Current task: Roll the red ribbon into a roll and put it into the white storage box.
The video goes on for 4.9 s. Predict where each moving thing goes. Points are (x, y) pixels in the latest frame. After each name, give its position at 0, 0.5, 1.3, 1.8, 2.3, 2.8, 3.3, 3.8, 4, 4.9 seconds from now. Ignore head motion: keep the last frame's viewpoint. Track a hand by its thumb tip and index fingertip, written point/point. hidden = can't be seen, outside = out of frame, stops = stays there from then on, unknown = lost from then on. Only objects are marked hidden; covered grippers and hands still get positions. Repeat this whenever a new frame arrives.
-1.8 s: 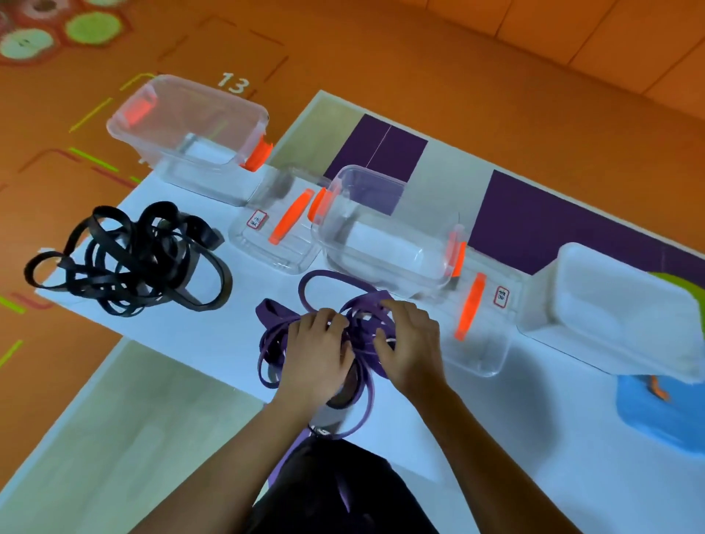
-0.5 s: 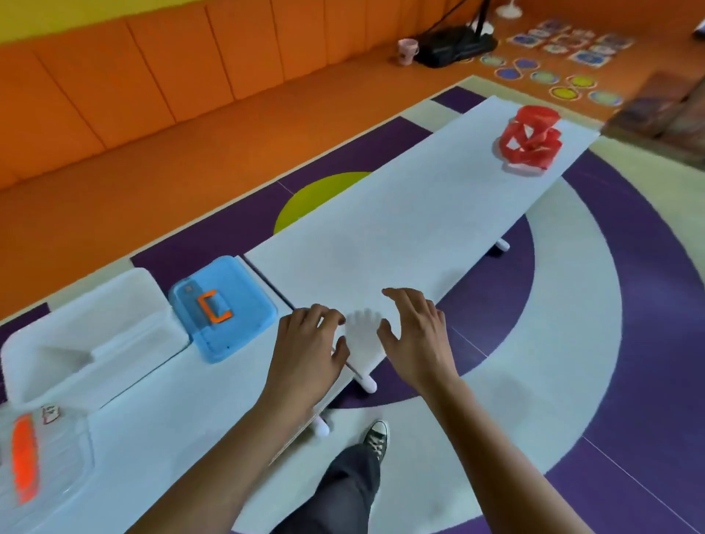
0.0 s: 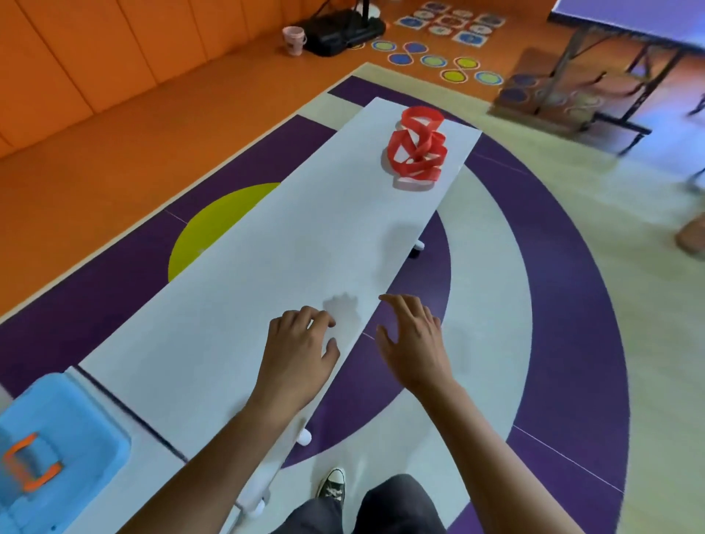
wide red ribbon: (418, 146) (418, 146) (418, 146) (432, 146) (429, 154) (422, 154) (394, 187) (349, 279) (313, 326) outside
left hand: (330, 338)/(330, 326) (431, 233)/(431, 225) (429, 176)/(423, 160) (426, 168)/(417, 155) (416, 164)/(414, 163) (419, 163)/(414, 159) (407, 193)/(398, 185) (375, 308)/(365, 305) (339, 377)/(323, 373) outside
right hand: (382, 327)/(383, 297) (461, 216)/(460, 199) (454, 136)/(447, 121) (448, 142)/(433, 111) (447, 140)/(441, 135) (432, 130)/(420, 123) (398, 160)/(387, 151) (356, 246)/(336, 233) (319, 292)/(293, 279) (152, 486)/(114, 458)

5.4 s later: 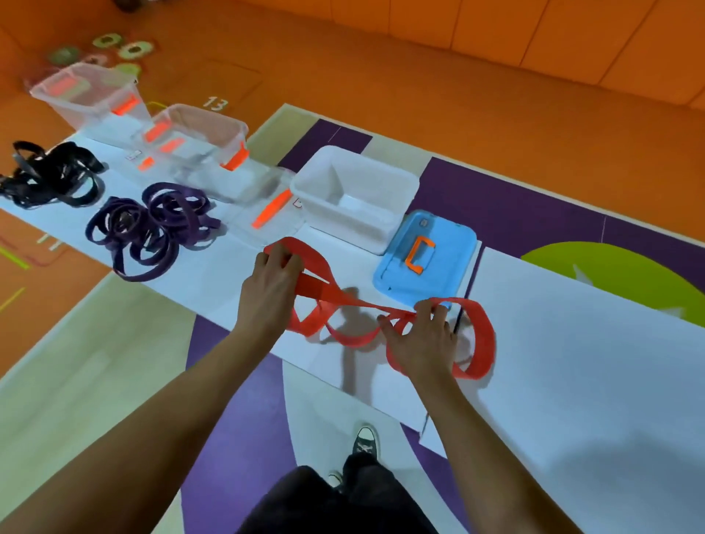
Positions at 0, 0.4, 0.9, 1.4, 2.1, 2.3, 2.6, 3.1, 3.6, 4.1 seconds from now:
wide red ribbon: (372, 310) (348, 307) (338, 319) (350, 319) (389, 356) (389, 355) (395, 353) (389, 351) (367, 352) (320, 332)
left hand: (279, 294)/(291, 276) (253, 277)/(268, 271) (267, 301)/(277, 291) (275, 342)/(285, 320) (309, 346)/(318, 324) (297, 337)/(314, 301) (294, 289)/(301, 270) (319, 281)/(336, 272) (272, 264)/(265, 256) (249, 195)/(241, 183)
right hand: (384, 319)/(421, 308) (360, 322)/(385, 300) (368, 350)/(400, 334) (393, 323)/(405, 359) (536, 389)/(551, 404) (463, 354)/(491, 352) (356, 338)/(366, 315) (349, 350)/(358, 328) (335, 319)/(345, 291) (291, 289)/(294, 264)

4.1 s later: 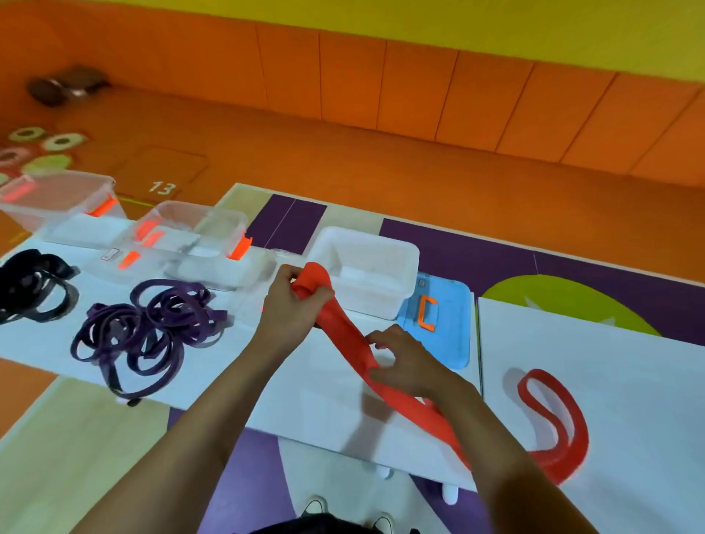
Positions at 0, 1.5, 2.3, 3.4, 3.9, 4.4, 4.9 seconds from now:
wide red ribbon: (424, 410) (427, 404) (427, 368) (421, 375) (429, 372) (379, 297) (377, 277)
left hand: (330, 288)/(315, 276) (344, 290)/(339, 273) (353, 286)/(365, 268) (359, 291)/(360, 285) (388, 298)/(380, 281) (384, 296)/(382, 292) (376, 281)/(376, 265)
right hand: (369, 370)/(360, 344) (417, 422)/(424, 390) (356, 300)/(351, 298) (370, 292)/(364, 245) (368, 298)/(362, 241) (366, 308)/(357, 246) (355, 302)/(367, 242)

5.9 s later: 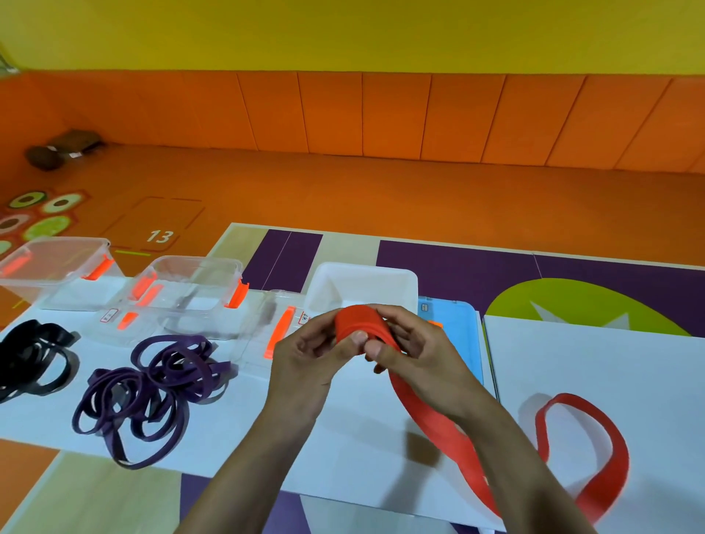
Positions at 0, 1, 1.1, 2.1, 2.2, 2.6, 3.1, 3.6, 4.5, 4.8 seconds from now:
wide red ribbon: (402, 385) (391, 347) (386, 338) (377, 343) (379, 336) (382, 323) (386, 348) (375, 330) (386, 306) (355, 294)
left hand: (362, 339)/(355, 312) (363, 351)/(364, 320) (368, 346)/(363, 314) (356, 358)/(352, 315) (367, 348)/(356, 310) (364, 331)/(360, 302) (367, 367)/(372, 320) (357, 327)/(355, 309) (371, 322)/(367, 276) (350, 294)/(334, 264)
right hand: (360, 345)/(361, 312) (371, 349)/(373, 306) (372, 344)/(374, 309) (358, 364)/(356, 310) (367, 356)/(364, 310) (392, 326)/(380, 290) (367, 371)/(368, 322) (385, 335)/(378, 308) (379, 328)/(389, 270) (411, 351)/(400, 348)

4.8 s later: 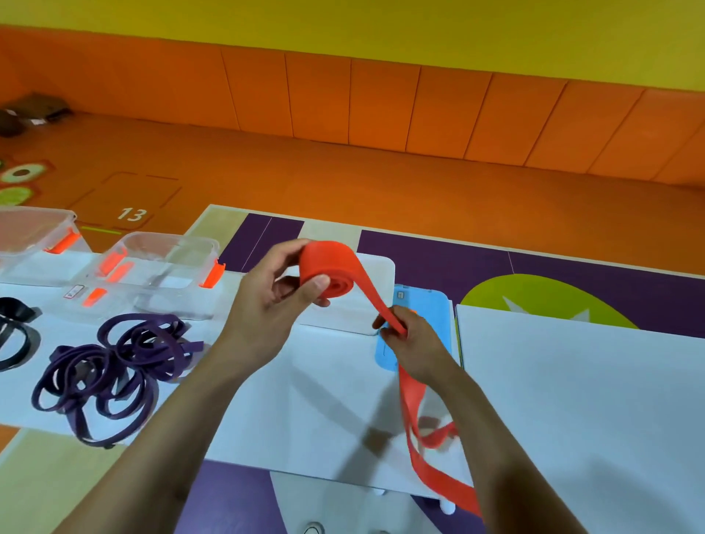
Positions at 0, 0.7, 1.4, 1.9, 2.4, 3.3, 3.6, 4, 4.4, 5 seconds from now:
wide red ribbon: (336, 275) (360, 314) (353, 330) (362, 315) (360, 292) (370, 268) (364, 294) (363, 329) (369, 328) (367, 311)
left hand: (329, 272)/(315, 243) (345, 312)/(346, 288) (334, 332)/(344, 294) (343, 319)/(345, 287) (357, 305)/(351, 285) (354, 269)/(351, 244) (352, 297)/(352, 282) (350, 322)/(355, 297) stops
right hand: (388, 335)/(377, 331) (363, 306)/(358, 288) (347, 334)/(344, 310) (361, 312)/(363, 292) (373, 292)/(361, 280) (379, 259)/(373, 247) (377, 288)/(368, 281) (353, 329)/(359, 309) (359, 322)/(364, 294) (383, 290)/(372, 287)

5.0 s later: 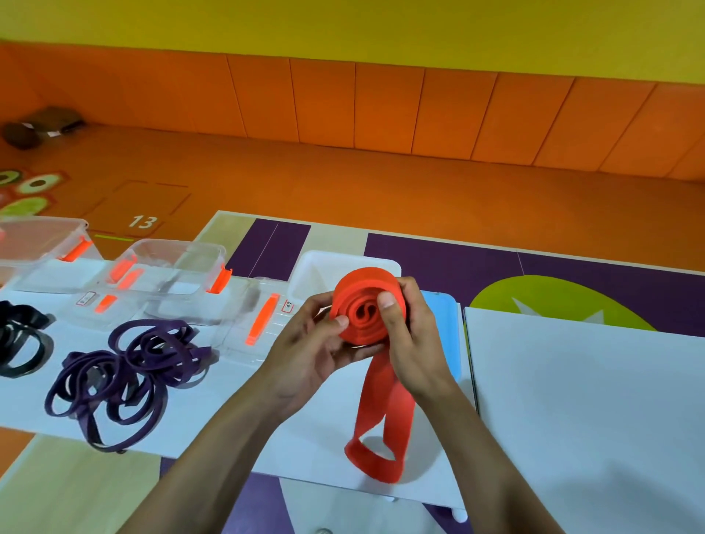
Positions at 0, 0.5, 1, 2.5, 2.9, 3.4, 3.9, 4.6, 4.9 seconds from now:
wide red ribbon: (367, 312) (356, 347) (355, 315) (331, 328) (318, 309) (286, 288) (279, 299) (323, 319) (328, 328)
left hand: (348, 320)/(354, 301) (344, 325)/(352, 312) (328, 305)/(336, 290) (319, 304)/(312, 296) (301, 281)/(296, 274) (259, 259)/(255, 260) (253, 271)/(251, 273) (311, 305)/(308, 288) (325, 316)/(319, 299)
right hand: (382, 289)/(371, 286) (351, 326)/(352, 317) (366, 303)/(370, 294) (341, 332)/(341, 302) (376, 393)/(372, 378) (404, 386)/(403, 379) (431, 386)/(411, 378) (390, 373)/(389, 363) (353, 302)/(346, 286)

